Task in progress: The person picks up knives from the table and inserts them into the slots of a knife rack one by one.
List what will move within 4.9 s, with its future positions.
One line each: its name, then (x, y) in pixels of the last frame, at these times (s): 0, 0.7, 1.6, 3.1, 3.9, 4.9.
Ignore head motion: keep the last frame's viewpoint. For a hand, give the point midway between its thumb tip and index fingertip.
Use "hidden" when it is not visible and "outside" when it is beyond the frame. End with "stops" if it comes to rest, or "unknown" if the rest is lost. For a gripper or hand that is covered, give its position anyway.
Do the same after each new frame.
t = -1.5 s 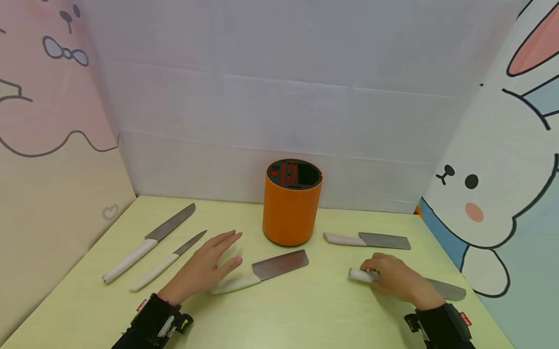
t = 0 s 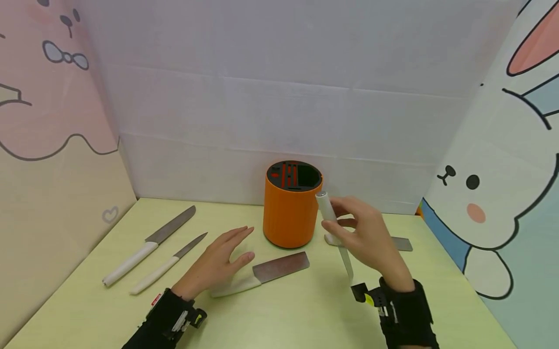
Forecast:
large white-handled knife: (335, 229) (313, 231) (304, 236) (303, 238) (303, 238) (303, 196)
left hand: (252, 242) (249, 241) (251, 237) (316, 196) (313, 193) (313, 142)
right hand: (323, 214) (312, 205) (306, 210) (302, 212) (299, 216) (324, 214)

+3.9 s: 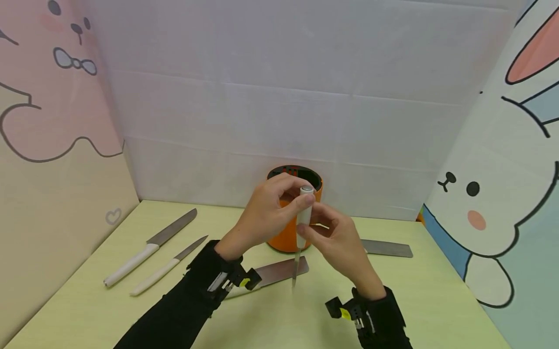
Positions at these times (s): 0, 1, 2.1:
large white-handled knife: (301, 240) (302, 199) (305, 133)
left hand: (312, 197) (312, 147) (320, 70)
right hand: (298, 219) (323, 217) (330, 245)

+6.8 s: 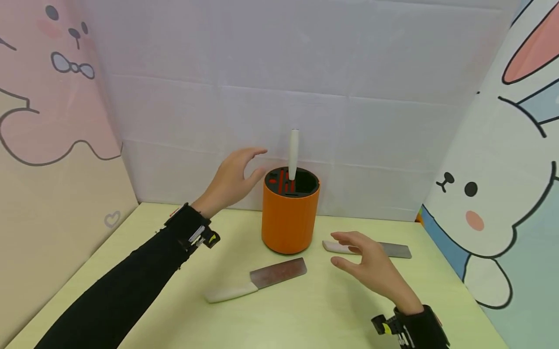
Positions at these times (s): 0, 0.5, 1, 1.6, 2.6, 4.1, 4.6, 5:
small white-handled cleaver: (358, 249) (358, 249) (358, 249) (358, 249) (358, 249) (346, 247) (343, 241) (341, 233)
left hand: (265, 162) (241, 208) (227, 233) (229, 242) (233, 246) (234, 249) unknown
right hand: (331, 248) (345, 252) (355, 254) (358, 254) (345, 248) (341, 249) (342, 241) (341, 234)

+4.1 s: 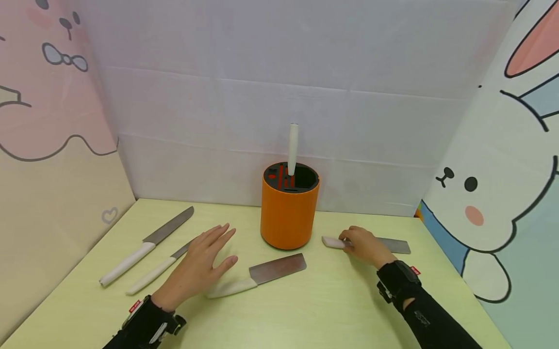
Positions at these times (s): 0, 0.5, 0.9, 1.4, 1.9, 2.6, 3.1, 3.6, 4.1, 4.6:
small white-handled cleaver: (349, 244) (347, 237) (347, 230) (342, 225) (335, 224) (318, 226) (313, 228) (312, 230) stops
right hand: (341, 245) (341, 237) (340, 230) (337, 223) (330, 220) (316, 220) (312, 220) (310, 221) stops

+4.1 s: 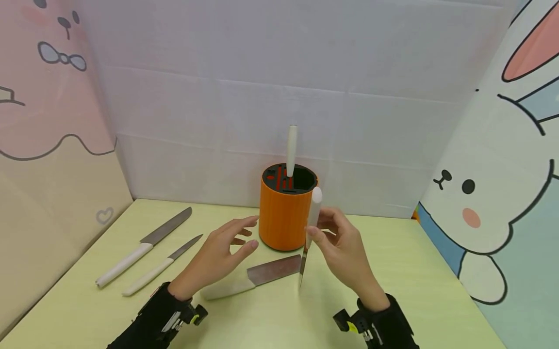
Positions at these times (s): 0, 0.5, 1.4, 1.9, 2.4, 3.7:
small white-handled cleaver: (310, 231) (307, 233) (308, 233) (307, 230) (304, 211) hidden
left hand: (256, 231) (292, 210) (316, 202) (315, 199) (314, 170) unknown
right hand: (309, 223) (306, 225) (306, 226) (307, 223) (321, 215) unknown

